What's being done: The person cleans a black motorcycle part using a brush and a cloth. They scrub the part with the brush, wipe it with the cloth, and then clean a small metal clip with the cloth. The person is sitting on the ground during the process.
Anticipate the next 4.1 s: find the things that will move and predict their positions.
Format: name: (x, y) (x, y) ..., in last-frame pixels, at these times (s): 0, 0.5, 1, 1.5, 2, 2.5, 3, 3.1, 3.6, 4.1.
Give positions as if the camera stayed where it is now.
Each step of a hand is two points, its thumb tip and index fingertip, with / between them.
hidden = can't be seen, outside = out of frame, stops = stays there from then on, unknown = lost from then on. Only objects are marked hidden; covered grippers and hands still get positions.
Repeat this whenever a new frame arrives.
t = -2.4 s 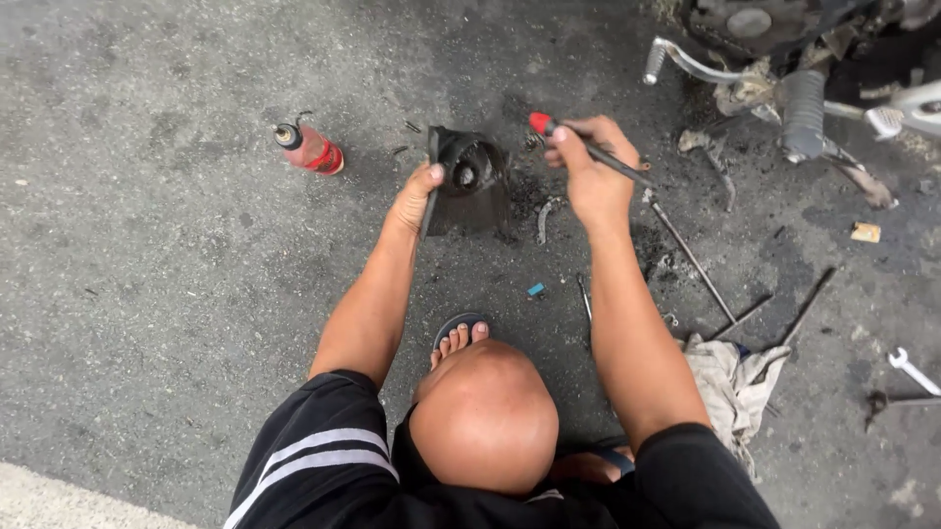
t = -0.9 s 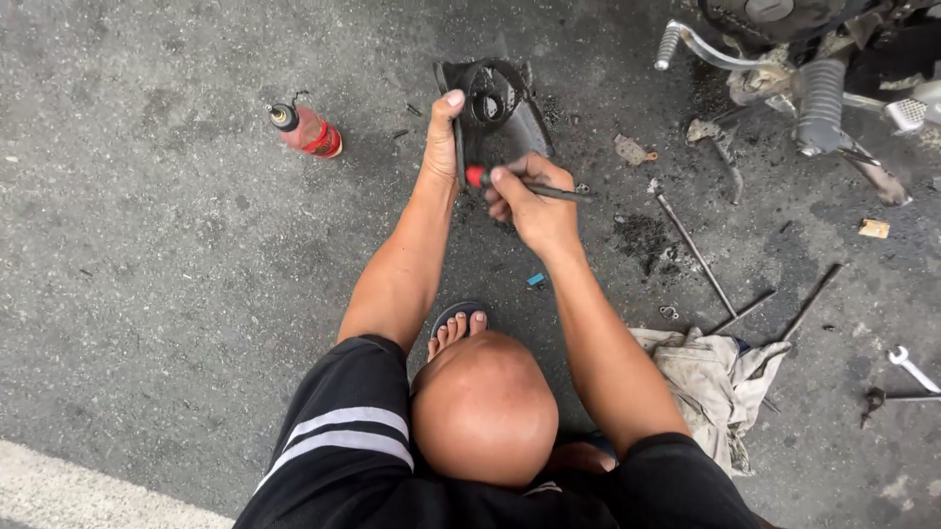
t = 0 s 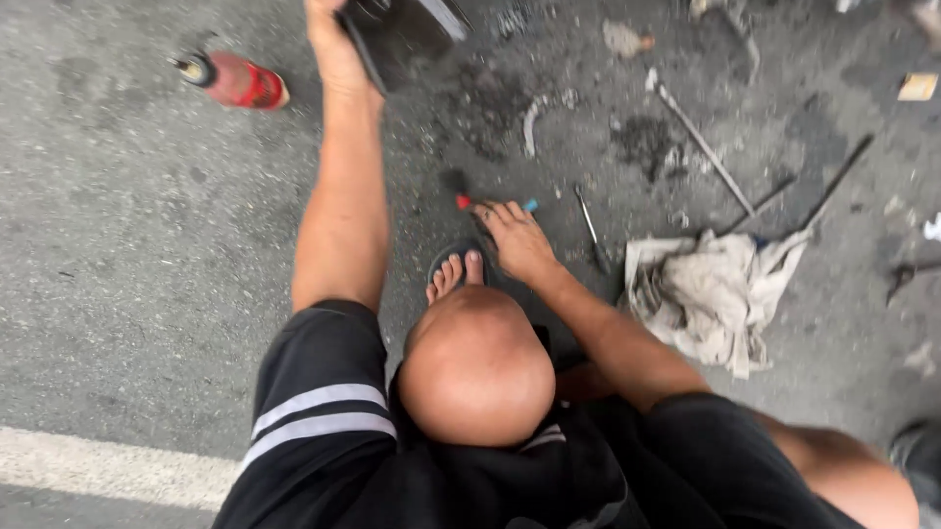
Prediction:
black plastic motorcycle cover: (400, 29) (409, 35) (460, 6) (463, 7) outside outside outside outside stops
black brush with red collar: (473, 215) (456, 245) stops
black-handled screwdriver: (593, 235) (591, 238) (517, 139) (495, 152) (499, 142) (511, 154) (527, 114) (514, 118) (485, 135) (487, 136)
left hand: outside (352, 8)/outside outside outside outside outside outside outside outside outside
right hand: (482, 230)/(475, 208) (588, 244)/(606, 237) (525, 154)/(518, 153) (501, 167)/(500, 168) (509, 154)/(502, 138) (520, 174)/(513, 155) (522, 142)/(515, 131) (531, 133)/(523, 114) (497, 156)/(489, 134) (498, 152)/(489, 133)

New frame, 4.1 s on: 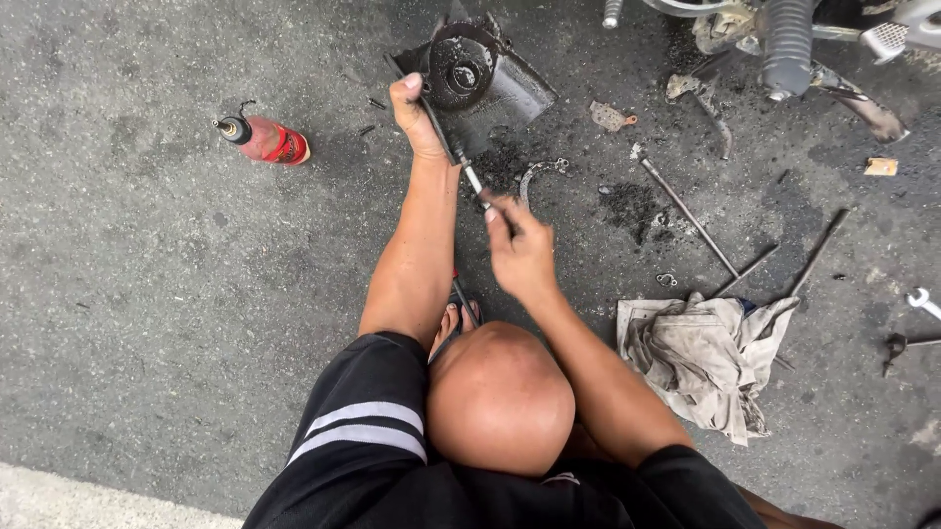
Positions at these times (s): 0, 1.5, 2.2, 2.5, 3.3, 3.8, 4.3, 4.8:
black plastic motorcycle cover: (476, 85) (473, 96) (476, 94) (471, 85) (479, 75) (478, 71) (476, 67) (477, 56)
black-handled screwdriver: (479, 190) (477, 178) (462, 162) (458, 169) (455, 153) (452, 161) (491, 169) (491, 173)
left hand: (414, 73)/(436, 61) (402, 82)/(422, 67) (397, 76)/(415, 68) (397, 63)/(414, 55) (397, 45)/(426, 40) (398, 43)/(441, 35) (413, 62)/(423, 56) (445, 72)/(427, 72)
right hand: (497, 210)/(489, 193) (481, 194)/(472, 186) (477, 195)/(466, 170) (484, 198)/(471, 177) (476, 185)/(467, 167) (473, 185)/(461, 165) (497, 180)/(487, 161) (500, 180)/(485, 170)

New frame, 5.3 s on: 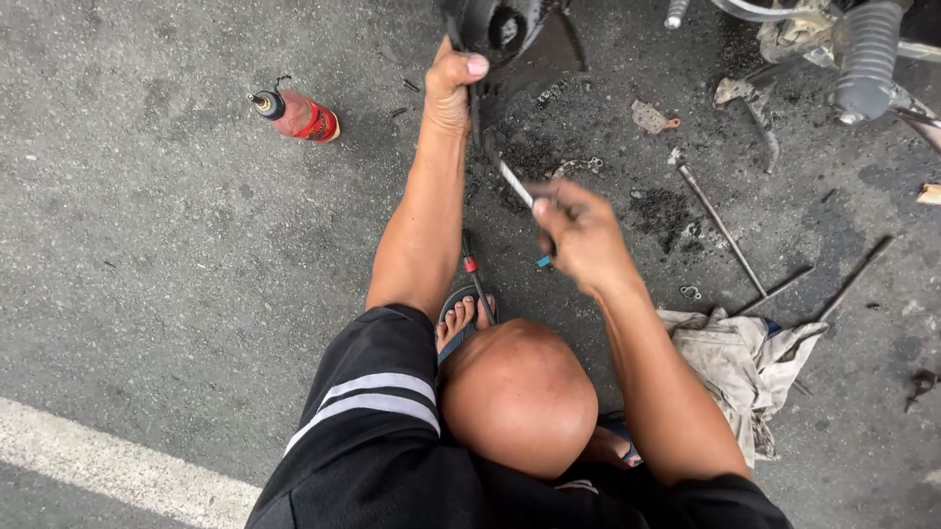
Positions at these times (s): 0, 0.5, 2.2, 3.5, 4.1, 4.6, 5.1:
black plastic motorcycle cover: (515, 44) (515, 51) (469, 91) (431, 82) (427, 78) (410, 76) (469, 88)
black-handled screwdriver: (528, 200) (521, 197) (645, 218) (655, 231) (643, 226) stops
dirty light-grey cloth: (738, 373) (738, 373) (738, 373) (738, 373) (738, 373) (720, 356) (727, 378)
left hand: (484, 63)/(495, 20) (432, 39)/(448, 27) (503, 100)/(459, 44) (462, 127)/(422, 51) (481, 90)/(435, 25) (321, 41)/(345, 29) (408, 56)/(450, 39)
right hand: (535, 207)/(518, 195) (527, 210)/(521, 190) (640, 235)/(656, 214) (650, 243)/(658, 228) (603, 250)/(633, 229) (650, 302)/(718, 317) (748, 383)/(739, 356)

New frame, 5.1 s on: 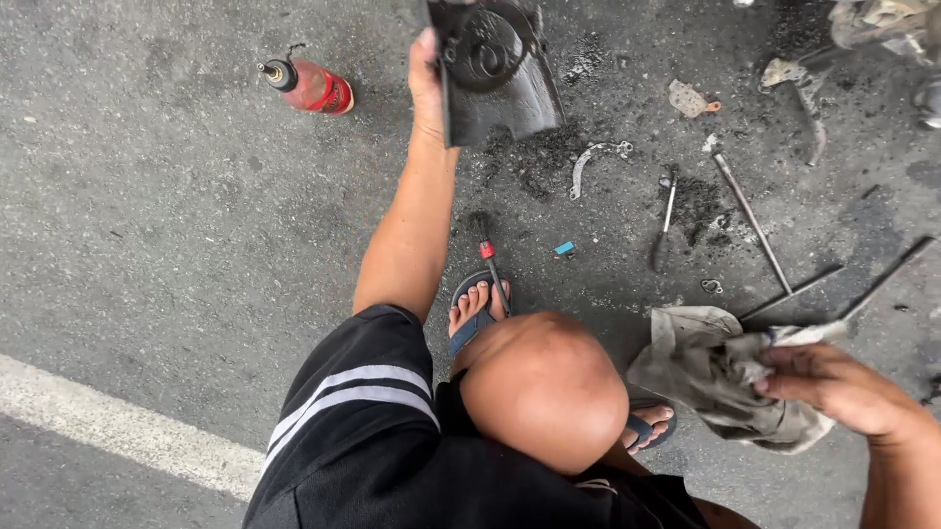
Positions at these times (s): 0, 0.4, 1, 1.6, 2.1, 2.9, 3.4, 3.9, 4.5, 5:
black plastic motorcycle cover: (493, 71) (495, 85) (499, 107) (499, 105) (495, 86) (514, 74) (563, 75) (575, 99) (606, 103) (598, 103)
dirty light-grey cloth: (743, 382) (569, 152) (543, 154) (546, 192) (543, 201) (553, 194) (572, 175) (611, 171) (633, 176) (656, 165)
left hand: (428, 33)/(475, 14) (507, 77)/(536, 66) (514, 81)/(516, 64) (464, 68)/(502, 30) (479, 67)/(498, 6) (498, 55)/(533, 23) (590, 71)/(610, 4) (596, 108)/(630, 18) (642, 118)/(668, 21) (603, 145)/(639, 15)
right hand: (764, 389)/(756, 359) (520, 185)/(533, 117) (505, 139)/(515, 90) (546, 180)/(544, 140) (545, 217)/(548, 188) (547, 194)/(570, 135) (557, 170)/(602, 82) (631, 79)/(659, 55) (668, 80)/(679, 78) (622, 127)/(628, 73)

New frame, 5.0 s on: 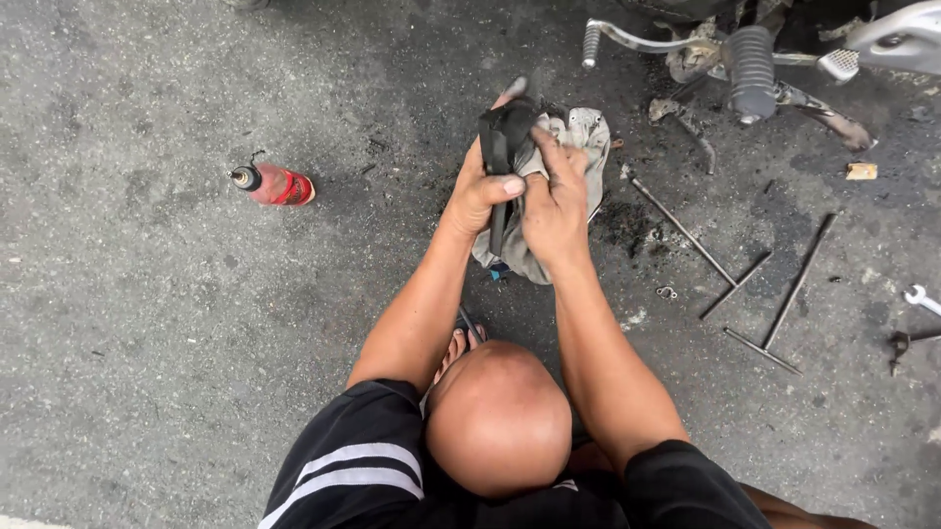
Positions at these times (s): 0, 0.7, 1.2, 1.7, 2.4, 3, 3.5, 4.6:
black plastic motorcycle cover: (509, 154) (499, 143) (474, 148) (470, 152) (497, 134) (491, 193) (486, 169) (497, 208)
dirty light-grey cloth: (556, 188) (565, 192) (552, 187) (533, 204) (543, 202) (558, 207) (554, 218) (546, 204)
left hand: (518, 183)/(524, 88) (495, 144)/(529, 111) (471, 130)/(499, 112) (437, 103)/(480, 86) (469, 125)/(488, 60) (449, 167)/(479, 112) (456, 170)/(462, 176) (505, 238)/(508, 248)
right hand: (537, 170)/(532, 130) (507, 190)/(512, 152) (502, 184)/(526, 125) (523, 176)/(512, 133) (560, 162)/(566, 122) (559, 198)/(566, 193) (526, 205)/(560, 210) (502, 160)/(520, 132)

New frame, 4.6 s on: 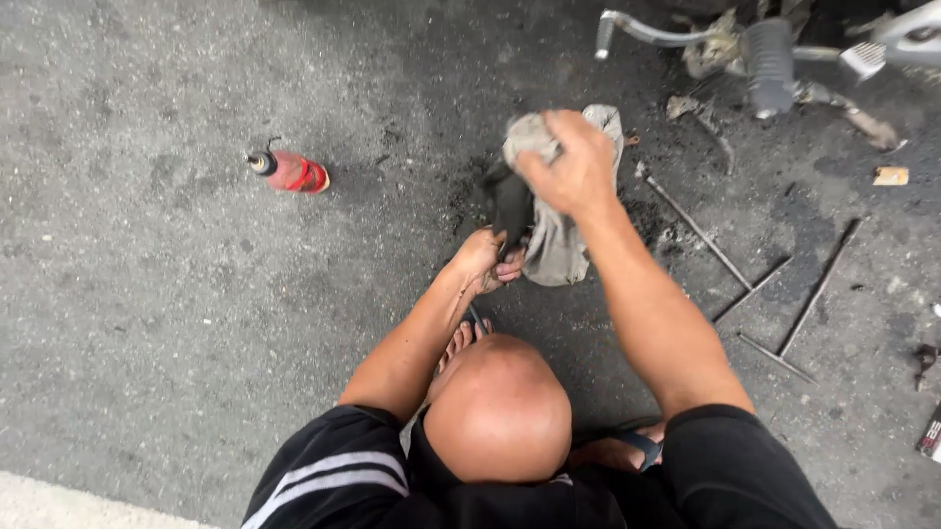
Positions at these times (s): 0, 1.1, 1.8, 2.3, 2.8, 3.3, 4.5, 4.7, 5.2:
black plastic motorcycle cover: (510, 203) (517, 187) (511, 226) (528, 266) (530, 265) (530, 262) (533, 214) (542, 243) (543, 193)
dirty light-grey cloth: (559, 198) (550, 218) (660, 328) (618, 250) (618, 245) (616, 234) (620, 219) stops
left hand: (517, 233)/(520, 243) (507, 188)/(493, 201) (482, 193)/(496, 208) (542, 254)/(525, 251) (546, 257)/(529, 252) (551, 259)/(536, 251) (522, 162)/(537, 189) (533, 175)/(551, 200) (521, 155)/(544, 170)
right hand: (516, 153)/(535, 126) (574, 160)/(573, 164) (841, 428)/(791, 362) (566, 277)/(586, 266) (570, 277)/(581, 279) (572, 240)/(587, 245) (535, 189)/(552, 188) (559, 194)/(569, 196) (531, 229)/(533, 211)

